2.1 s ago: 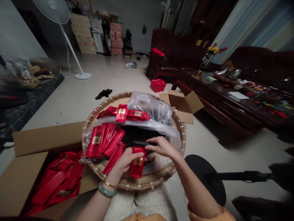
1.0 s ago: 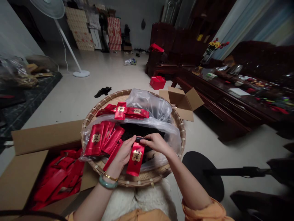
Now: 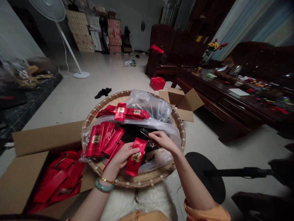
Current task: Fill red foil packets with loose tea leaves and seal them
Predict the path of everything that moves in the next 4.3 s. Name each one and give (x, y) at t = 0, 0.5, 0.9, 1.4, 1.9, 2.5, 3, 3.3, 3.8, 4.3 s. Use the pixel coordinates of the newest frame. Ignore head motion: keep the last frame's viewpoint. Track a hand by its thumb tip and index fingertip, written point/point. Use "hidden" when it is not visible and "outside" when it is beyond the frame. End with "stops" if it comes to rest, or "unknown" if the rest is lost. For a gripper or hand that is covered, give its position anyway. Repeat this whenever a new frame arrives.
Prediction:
black handheld heat sealer: (150, 135) (145, 139) (146, 136) (159, 143) (166, 148) stops
red foil packet: (136, 157) (136, 158) (136, 157) (134, 154) (139, 157) (136, 110) stops
red foil packet: (113, 155) (113, 155) (113, 155) (113, 155) (113, 155) (116, 157) (131, 142) (135, 147) (135, 151) (134, 151)
left hand: (142, 149)/(143, 146) (139, 140)/(140, 141) (142, 142)/(142, 144) (136, 137)/(135, 141) (135, 137)/(138, 144) (115, 141)/(112, 131) (128, 146)/(131, 144) (129, 147)/(131, 143) (132, 148)/(133, 146) (132, 148)/(132, 146)
right hand: (147, 135)/(147, 142) (142, 140)/(143, 143) (143, 137)/(143, 139) (157, 144)/(161, 138) (138, 138)/(139, 140) (148, 117)/(151, 113) (139, 136)/(138, 133) (142, 139)/(141, 135) (143, 141)/(142, 134) (143, 142)/(142, 143)

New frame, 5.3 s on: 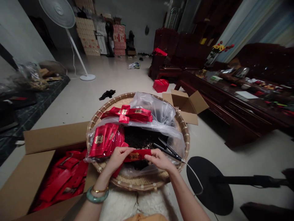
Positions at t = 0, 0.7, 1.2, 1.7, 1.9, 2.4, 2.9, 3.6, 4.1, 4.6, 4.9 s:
red foil packet: (136, 155) (137, 156) (137, 155) (140, 146) (139, 144) (133, 140) (131, 139) (132, 140) (134, 142) (136, 144) (137, 147)
handful of dark tea leaves: hidden hidden hidden hidden hidden hidden (138, 149) (150, 145) (151, 143) stops
left hand: (134, 149)/(137, 151) (131, 142)/(135, 147) (131, 139)/(136, 145) (137, 150)/(141, 137) (136, 148)/(138, 136) (132, 144)/(132, 134) (132, 143)/(129, 133) (136, 143)/(129, 134) (138, 145)/(129, 131) (139, 147)/(136, 135) (135, 142)/(137, 137)
right hand: (144, 156)/(141, 160) (145, 158)/(142, 163) (147, 147)/(137, 152) unknown

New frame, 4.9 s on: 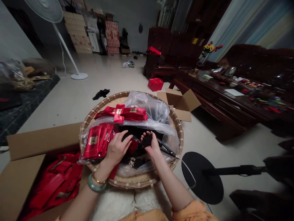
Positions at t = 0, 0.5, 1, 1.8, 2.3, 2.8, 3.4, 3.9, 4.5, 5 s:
handful of dark tea leaves: (147, 141) (151, 134) (141, 133) (138, 136) (135, 136) hidden hidden hidden hidden hidden
left hand: (130, 141)/(132, 136) (134, 141)/(133, 141) (133, 143)/(134, 144) (133, 144)/(135, 144) (133, 143)/(135, 143) (133, 143)/(134, 144) (133, 143)/(133, 144) (130, 144)/(131, 145) (130, 142)/(132, 142) (135, 149)/(134, 142)
right hand: (150, 132)/(148, 132) (154, 125)/(153, 128) (145, 121)/(142, 124) (142, 131)/(136, 130) (140, 137)/(133, 133) (138, 140)/(131, 130) (140, 140)/(129, 131) (134, 142)/(128, 135) (133, 146)/(131, 141) (139, 137)/(136, 137)

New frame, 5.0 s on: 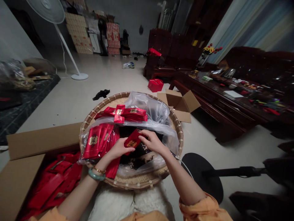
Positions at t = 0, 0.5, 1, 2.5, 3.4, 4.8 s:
red foil packet: (133, 141) (134, 144) (126, 141) (136, 142) (135, 146) (131, 150)
left hand: (135, 149)/(135, 143) (136, 152)/(136, 144) (132, 145)/(128, 140) (140, 148)/(138, 141) (136, 144)/(134, 138) (130, 145)/(133, 146)
right hand: (139, 137)/(136, 137) (136, 142)/(135, 145) (136, 157)/(134, 142) (150, 122)/(136, 124) (139, 142)/(136, 140) (135, 151)/(135, 148)

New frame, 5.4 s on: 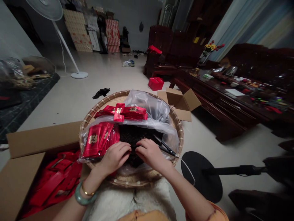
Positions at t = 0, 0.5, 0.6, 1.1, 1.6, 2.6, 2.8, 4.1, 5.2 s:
black handheld heat sealer: (164, 147) (164, 147) (164, 147) (164, 147) (164, 147) (151, 140) (145, 140) (144, 137) (143, 140)
red foil packet: (133, 151) (135, 154) (135, 155) (135, 150) (134, 152) (134, 151) (135, 155) (133, 154) (132, 157)
left hand: (128, 152)/(132, 150) (134, 141)/(134, 140) (135, 142)/(134, 143) (137, 146)/(138, 145) (136, 142)/(137, 142) (140, 150)/(140, 145) (142, 153)/(142, 146) (135, 137)/(143, 145) (134, 137)/(138, 137)
right hand: (136, 152)/(135, 151) (136, 140)/(137, 141) (135, 141)/(137, 142) (137, 137)/(141, 139) (137, 139)/(138, 141) (147, 148)/(146, 133) (142, 147)/(140, 135) (140, 141)/(138, 135) (137, 144)/(135, 137)

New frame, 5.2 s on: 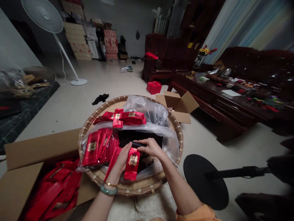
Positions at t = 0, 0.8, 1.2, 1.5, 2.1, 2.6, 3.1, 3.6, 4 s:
black handheld heat sealer: (142, 145) (140, 145) (149, 143) (151, 147) (162, 154) stops
red foil packet: (132, 163) (131, 162) (129, 160) (131, 159) (135, 139) (128, 112) stops
red foil packet: (113, 160) (113, 160) (113, 160) (113, 160) (113, 160) (120, 151) (130, 149) (129, 150) (131, 154)
left hand: (134, 142)/(137, 142) (135, 144)/(136, 141) (133, 144)/(132, 142) (132, 142)/(133, 145) (121, 140)/(125, 140) (119, 156)/(118, 143) (126, 151)/(127, 148) (126, 150)/(128, 144) (130, 153)/(130, 149)
right hand: (137, 149)/(134, 142) (137, 149)/(134, 143) (147, 148)/(146, 139) (148, 151)/(149, 142) (146, 128)/(147, 131) (138, 135)/(136, 133) (135, 143)/(131, 137) (137, 144)/(133, 140) (144, 141)/(138, 140)

